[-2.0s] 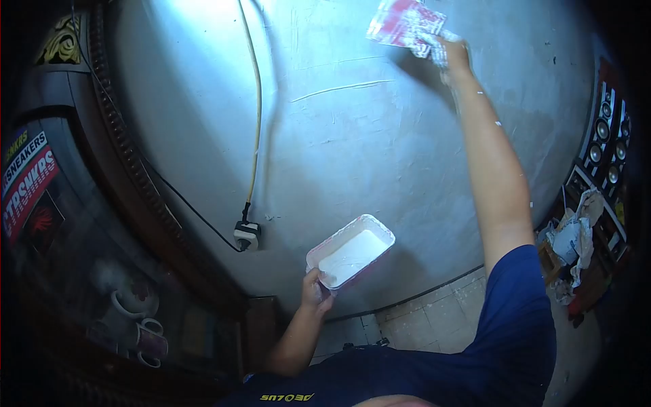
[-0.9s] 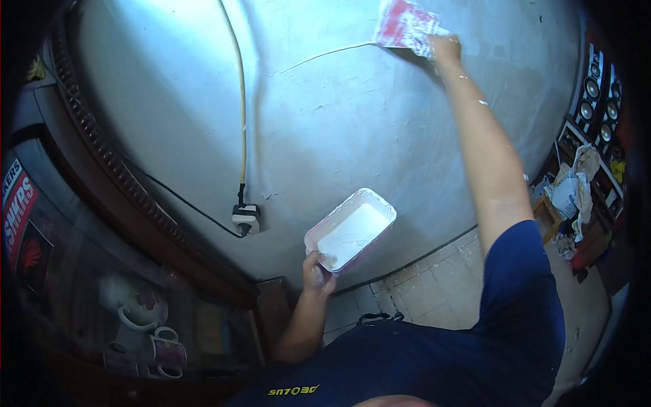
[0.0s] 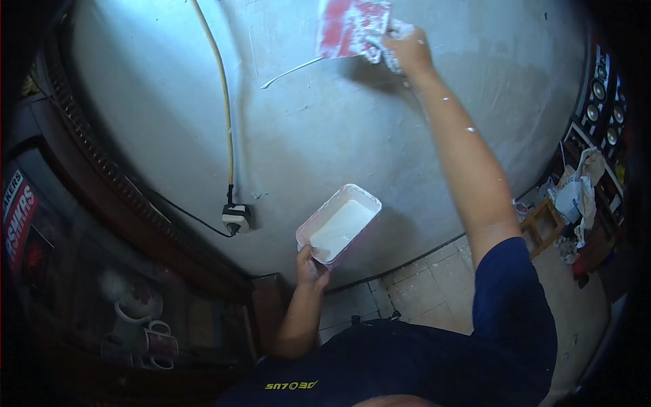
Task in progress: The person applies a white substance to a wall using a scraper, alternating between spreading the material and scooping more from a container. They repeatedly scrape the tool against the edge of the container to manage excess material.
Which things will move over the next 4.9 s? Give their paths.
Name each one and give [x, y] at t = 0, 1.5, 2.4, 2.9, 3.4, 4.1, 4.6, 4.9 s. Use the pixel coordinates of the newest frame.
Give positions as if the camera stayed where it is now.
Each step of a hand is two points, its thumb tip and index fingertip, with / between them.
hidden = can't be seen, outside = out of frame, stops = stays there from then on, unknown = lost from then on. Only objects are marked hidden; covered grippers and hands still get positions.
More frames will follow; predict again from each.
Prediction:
red plastic scraper: [360, 28] [286, 27] [346, 145] [347, 51] [375, 183] outside [367, 128] outside
pink rectangular plastic container: [339, 224] [336, 232] [317, 248] [318, 241] [318, 247] [316, 249] [316, 257] [309, 256]
left hand: [315, 246]/[323, 227] [312, 256]/[318, 233] [293, 270]/[301, 250] [295, 263]/[303, 245] [295, 267]/[302, 249] [294, 268]/[299, 250] [294, 275]/[300, 257] [288, 276]/[294, 259]
right hand: [377, 39]/[381, 33] [306, 51]/[305, 49] [361, 159]/[355, 151] [360, 80]/[360, 77] [386, 193]/[382, 182] outside [372, 141]/[370, 133] [277, 6]/[289, 12]

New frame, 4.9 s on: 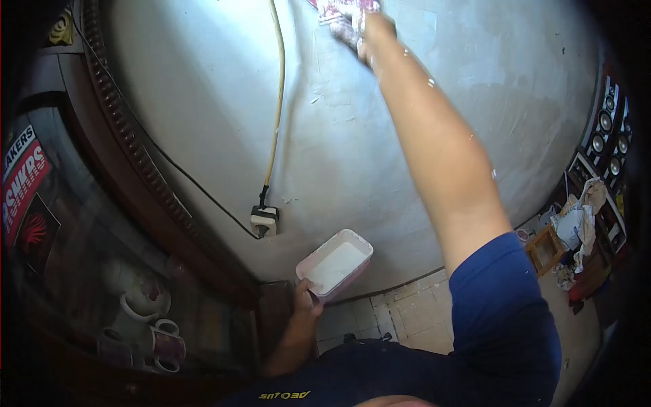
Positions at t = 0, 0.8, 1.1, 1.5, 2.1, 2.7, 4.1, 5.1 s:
red plastic scraper: [346, 7] [334, 32] [360, 214] [390, 10] [427, 148] [351, 90] [484, 245] [451, 195]
pink rectangular plastic container: [335, 265] [317, 261] [316, 268] [332, 259] [354, 254] [371, 249] [440, 259] [415, 247]
left hand: [313, 284]/[319, 267] [298, 282]/[302, 263] [298, 285]/[302, 266] [311, 280]/[317, 260] [331, 269]/[339, 253] [352, 265]/[358, 248] [419, 265]/[423, 254] [396, 258]/[397, 245]
right hand: [347, 16]/[355, 25] [342, 55]/[341, 55] [363, 218]/[362, 209] [400, 25]/[394, 24] [437, 164]/[430, 154] [359, 113]/[360, 112] [491, 257]/[490, 256] [461, 207]/[456, 201]

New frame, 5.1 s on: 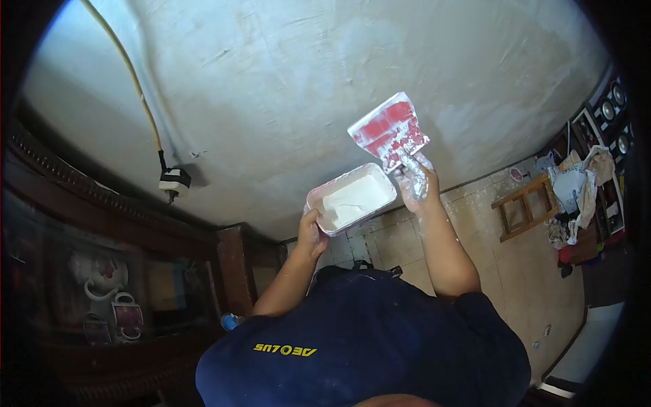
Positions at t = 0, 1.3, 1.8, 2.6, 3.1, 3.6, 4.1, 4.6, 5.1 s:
red plastic scraper: [394, 135] [341, 120] [293, 41] [360, 206] [461, 225] [519, 177] [535, 151] [566, 161] [578, 175]
pink rectangular plastic container: [351, 198] [295, 215] [293, 214] [336, 210] [444, 195] [481, 176] [513, 159] [554, 163] [566, 179]
left hand: [321, 213]/[329, 195] [265, 218]/[279, 210] [263, 219]/[278, 208] [310, 210]/[323, 201] [425, 185]/[434, 183] [463, 167]/[470, 165] [501, 150]/[504, 152] [546, 158]/[545, 156] [563, 181]/[558, 174]
right hand: [408, 155]/[403, 143] [346, 133]/[344, 129] [304, 69]/[308, 63] [373, 220]/[374, 216] [475, 249]/[474, 241] [527, 191]/[527, 187] [540, 161]/[538, 156] [571, 169]/[569, 167] [582, 182]/[579, 178]

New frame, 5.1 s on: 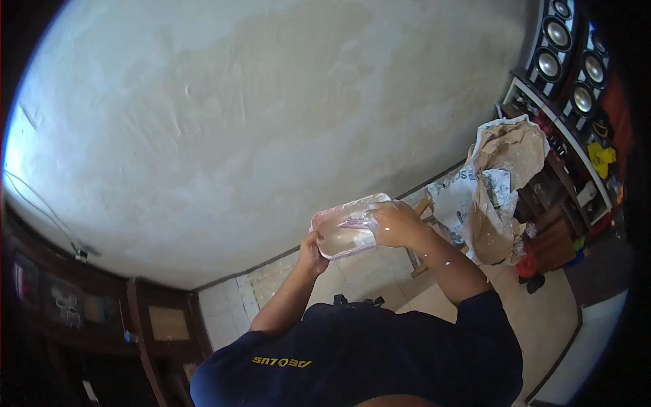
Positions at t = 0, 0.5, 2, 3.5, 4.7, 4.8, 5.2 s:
red plastic scraper: [361, 219] [338, 300] outside [391, 403] [295, 290] [284, 290] [269, 269]
pink rectangular plastic container: [351, 226] [329, 294] [503, 402] outside [295, 299] [295, 290] [281, 277]
left hand: [321, 236]/[333, 221] [295, 310]/[302, 286] outside/[485, 401] outside/[367, 404] [274, 307]/[279, 287] [271, 298]/[279, 281] [257, 284]/[262, 269]
right hand: [374, 229]/[372, 221] [358, 303]/[348, 291] outside [408, 403]/[409, 394] [312, 292]/[308, 290] [304, 290]/[301, 287] [286, 274]/[282, 271]

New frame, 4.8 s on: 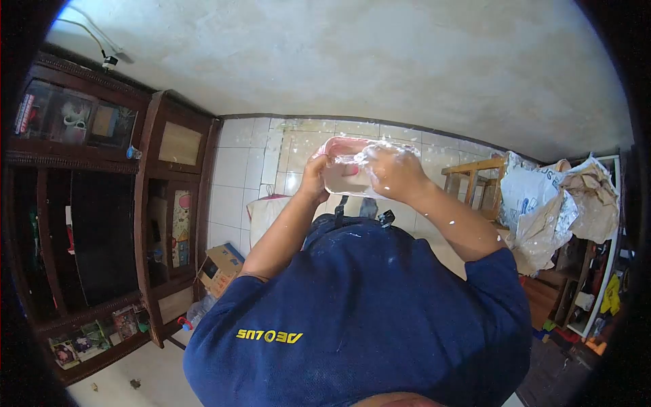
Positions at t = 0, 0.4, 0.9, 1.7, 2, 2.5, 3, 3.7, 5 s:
red plastic scraper: [351, 159] [345, 124] [279, 96] [256, 74] [254, 70] [270, 72] [357, 71] [395, 74] [288, 39]
pink rectangular plastic container: [362, 166] [349, 141] [295, 97] [256, 82] [258, 80] [279, 85] [348, 82] [373, 85] [281, 54]
left hand: [329, 160]/[348, 145] [316, 135]/[330, 121] [267, 94]/[281, 85] [235, 81]/[249, 72] [235, 80]/[249, 71] [254, 81]/[268, 77] [318, 80]/[330, 77] [345, 83]/[355, 81] [253, 58]/[269, 53]
right hand: [377, 172]/[373, 166] [363, 141]/[359, 135] [295, 103]/[293, 99] [262, 81]/[264, 82] [259, 79]/[260, 78] [275, 76]/[279, 72] [373, 79]/[373, 72] [409, 78]/[409, 68] [302, 45]/[300, 36]

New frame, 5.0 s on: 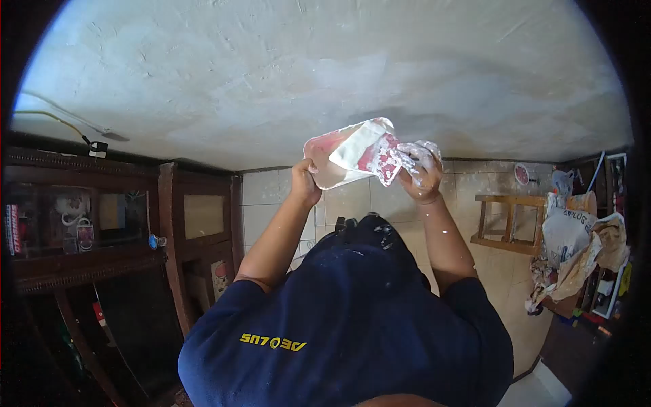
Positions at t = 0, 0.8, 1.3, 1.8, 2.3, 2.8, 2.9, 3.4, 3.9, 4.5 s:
red plastic scraper: [375, 154] [370, 125] [415, 114] [429, 122] [438, 117] [445, 118] [371, 107] [375, 110] [408, 113] [410, 98]
pink rectangular plastic container: [348, 154] [336, 150] [322, 152] [298, 180] [308, 181] [316, 192] [319, 199] [317, 201] [322, 193] [335, 196]
left hand: [314, 165]/[328, 150] [300, 154]/[315, 141] [286, 153]/[304, 144] [265, 177]/[283, 170] [277, 182]/[293, 175] [287, 198]/[302, 186] [290, 200]/[304, 189] [289, 197]/[302, 196] [295, 192]/[310, 183] [308, 194]/[321, 186]
right hand: [396, 162]/[396, 153] [381, 133]/[384, 128] [413, 125]/[420, 119] [430, 131]/[435, 128] [438, 127]/[442, 123] [443, 128]/[446, 123] [386, 116]/[389, 110] [388, 121]/[392, 116] [423, 123]/[427, 120] [429, 115]/[434, 110]

